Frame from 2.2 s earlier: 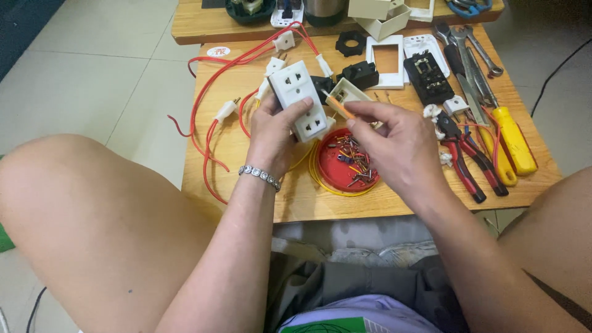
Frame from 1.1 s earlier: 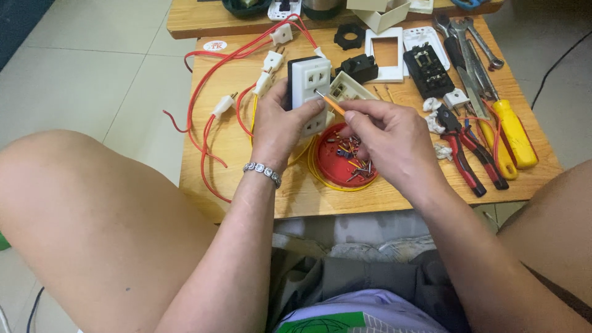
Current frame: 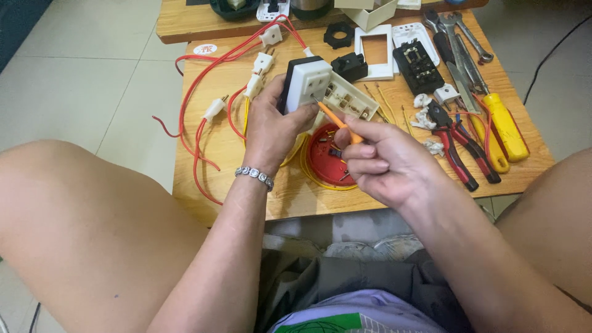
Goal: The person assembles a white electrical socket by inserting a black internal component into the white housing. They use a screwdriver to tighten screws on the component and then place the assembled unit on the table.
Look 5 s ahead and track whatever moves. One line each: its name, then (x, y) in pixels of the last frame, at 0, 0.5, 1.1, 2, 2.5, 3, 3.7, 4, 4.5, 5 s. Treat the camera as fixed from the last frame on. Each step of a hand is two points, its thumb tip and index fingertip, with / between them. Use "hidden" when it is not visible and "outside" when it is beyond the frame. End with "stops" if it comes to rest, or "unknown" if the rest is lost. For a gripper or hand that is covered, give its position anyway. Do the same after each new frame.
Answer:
white three-outlet socket with black base: (307, 90) (307, 85) (306, 87) (304, 84) (297, 97) (183, 64) (242, 110) (245, 111) (237, 119) (237, 119)
small orange screwdriver: (339, 123) (336, 120) (337, 121) (333, 131) (354, 123) (392, 115) (403, 118) (404, 118) (403, 113) (393, 107)
left hand: (315, 110)/(303, 80) (313, 104)/(302, 71) (313, 106)/(303, 74) (315, 98)/(305, 75) (297, 84)/(295, 80) (190, 57)/(170, 51) (262, 116)/(216, 89) (262, 120)/(231, 89) (294, 115)/(290, 88) (320, 129)/(314, 122)
right hand: (347, 120)/(336, 119) (330, 125)/(325, 113) (348, 117)/(338, 117) (322, 131)/(315, 127) (321, 122)/(320, 113) (363, 122)/(359, 113) (376, 122)/(375, 114) (375, 121)/(375, 113) (384, 118)/(381, 107) (371, 113)/(379, 96)

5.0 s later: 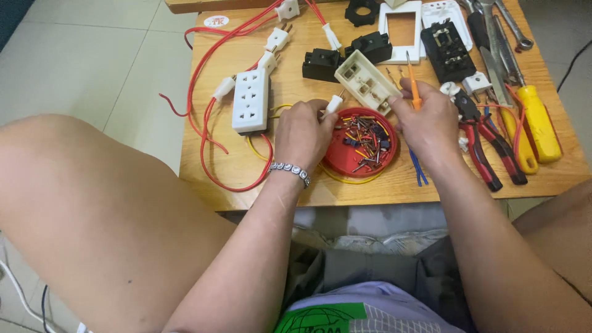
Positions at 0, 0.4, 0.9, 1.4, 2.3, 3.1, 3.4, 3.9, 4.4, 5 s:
small orange screwdriver: (416, 97) (429, 91) (465, 85) (460, 88) (430, 103) (469, 61) (466, 64) (438, 64) (402, 99) (362, 112)
cream socket cover: (367, 83) (379, 86) (409, 81) (400, 85) (397, 86) (389, 82) stops
black socket base with metal contacts: (448, 52) (448, 52) (448, 52) (448, 52) (448, 52) (448, 52) (444, 52) (391, 42) (335, 74) (316, 55)
white plug with yellow cord: (332, 105) (323, 93) (312, 93) (316, 96) (311, 97) hidden hidden (306, 91) hidden hidden
left hand: (335, 118)/(329, 110) (321, 101)/(318, 97) (312, 101)/(308, 87) (319, 95)/(321, 84) (313, 104)/(308, 100) (330, 99)/(332, 91) (335, 97)/(339, 89) (351, 79)/(357, 86) (344, 89)/(341, 83) (326, 87)/(326, 64)
right hand: (392, 103)/(402, 85) (402, 101)/(403, 95) (441, 87)/(437, 88) (436, 86)/(441, 87) (401, 115)/(414, 103) (439, 63)/(464, 56) (433, 71)/(461, 64) (389, 63)/(397, 61) (371, 98)/(394, 71) (364, 120)/(352, 98)

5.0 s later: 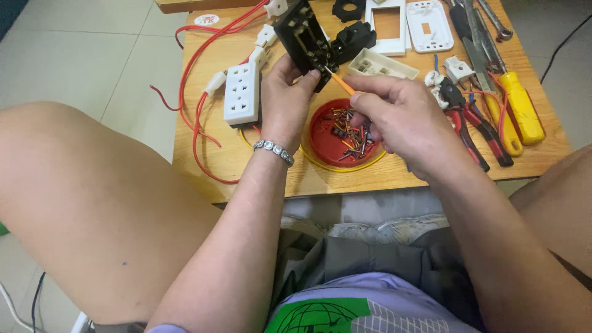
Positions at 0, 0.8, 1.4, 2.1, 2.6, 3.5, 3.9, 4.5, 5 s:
small orange screwdriver: (352, 92) (363, 104) (357, 92) (355, 93) (359, 90) (366, 82) (367, 83) (371, 81) (365, 83)
black socket base with metal contacts: (306, 43) (320, 40) (322, 39) (318, 39) (315, 40) stops
right hand: (355, 98)/(343, 80) (363, 96)/(348, 93) (364, 94)/(353, 85) (360, 90)/(352, 118) (357, 97)/(353, 83) (375, 82)/(362, 76) (371, 87)/(366, 77) (368, 87)/(368, 71) (378, 86)/(362, 88)

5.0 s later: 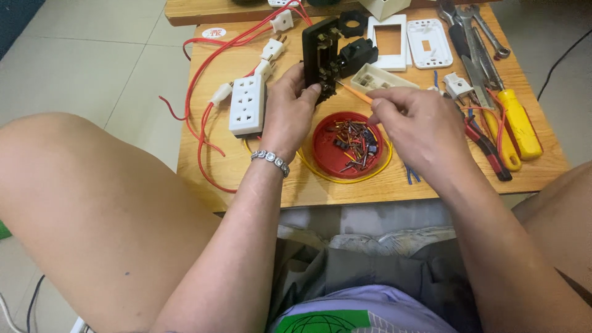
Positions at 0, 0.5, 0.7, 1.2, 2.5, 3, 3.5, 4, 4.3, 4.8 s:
small orange screwdriver: (368, 99) (374, 98) (371, 97) (371, 100) (399, 95) (396, 95) (431, 77) (479, 72) (477, 78) (473, 75)
black socket base with metal contacts: (322, 59) (320, 63) (321, 63) (323, 64) (363, 100) (359, 100) (395, 84) (440, 80) (439, 81) (435, 79)
round red dish of wire scraps: (348, 145) (348, 145) (348, 145) (348, 145) (348, 145) (348, 145) (348, 145) (345, 141) (340, 118) (339, 119)
left hand: (320, 87)/(323, 63) (320, 87)/(324, 67) (321, 88)/(326, 68) (322, 88)/(327, 69) (383, 101)/(370, 100) (375, 103)/(359, 88) (317, 101)/(320, 101) (400, 189)/(390, 155) (359, 142)/(370, 142) (390, 177)/(385, 163)
right hand: (381, 103)/(366, 104) (377, 103)/(371, 91) (380, 99)/(372, 92) (377, 100)/(372, 95) (369, 100)/(375, 107) (367, 96)/(373, 104) (407, 81)/(418, 90) (456, 76)/(463, 86) (453, 76)/(463, 86) (450, 75)/(461, 86)

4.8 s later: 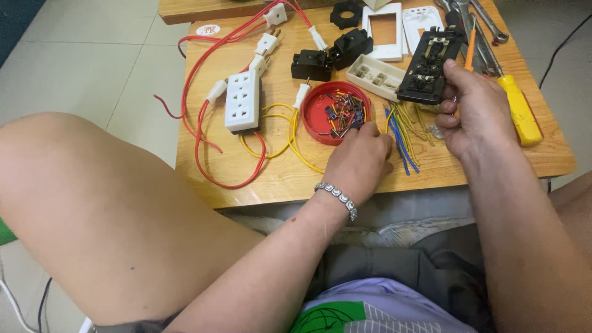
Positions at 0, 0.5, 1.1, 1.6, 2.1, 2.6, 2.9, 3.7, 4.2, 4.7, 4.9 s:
small orange screwdriver: (469, 61) (469, 68) (424, 70) (423, 71) (413, 70) (415, 71) (408, 72) (408, 77) (406, 76) (400, 78) (401, 76)
black socket base with metal contacts: (430, 67) (436, 56) (396, 68) (390, 67) (383, 72) (386, 69) (379, 74) (385, 75) (385, 74) (379, 80) (380, 78)
left hand: (388, 168)/(383, 154) (390, 144)/(393, 117) (375, 114)/(387, 125) (368, 103)/(368, 94) (353, 82)/(358, 79) (356, 84)/(356, 87) (367, 93)/(364, 95) (358, 85)/(361, 90) (365, 91)/(366, 90) (367, 93)/(372, 94) (367, 90)/(372, 89)
right hand: (446, 63)/(457, 73) (450, 58)/(457, 71) (410, 69)/(398, 70) (405, 64)/(408, 65) (398, 72)/(395, 75) (400, 67)/(392, 77) (394, 71)/(387, 81) (396, 74)/(391, 83) (395, 72)/(388, 83) (386, 83)/(383, 88) (388, 80)/(385, 86)

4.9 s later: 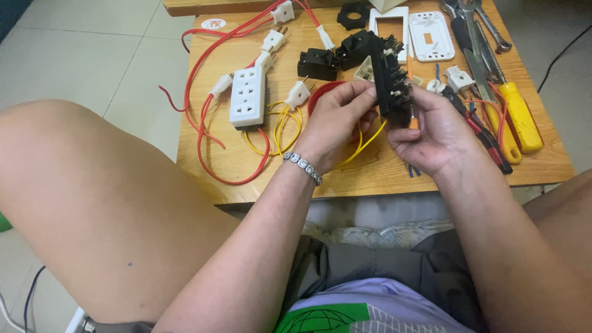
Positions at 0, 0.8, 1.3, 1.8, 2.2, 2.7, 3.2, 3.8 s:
small orange screwdriver: (411, 79) (406, 83) (415, 83) (414, 82) (387, 94) (392, 87) (409, 81) (405, 79)
black socket base with metal contacts: (390, 80) (385, 81) (388, 81) (368, 80) stops
left hand: (376, 91)/(381, 91) (377, 95)/(378, 97) (358, 83)/(365, 94) (375, 105)/(361, 93) (376, 106)/(365, 95) (362, 105)/(362, 98) (367, 101)/(365, 92) (367, 100)/(362, 91)
right hand: (398, 82)/(394, 88) (392, 84)/(389, 89) (397, 77)/(398, 86) (384, 82)/(387, 74) (377, 98)/(374, 86) (380, 91)/(386, 93) (384, 86)/(392, 88) (387, 86)/(388, 91)

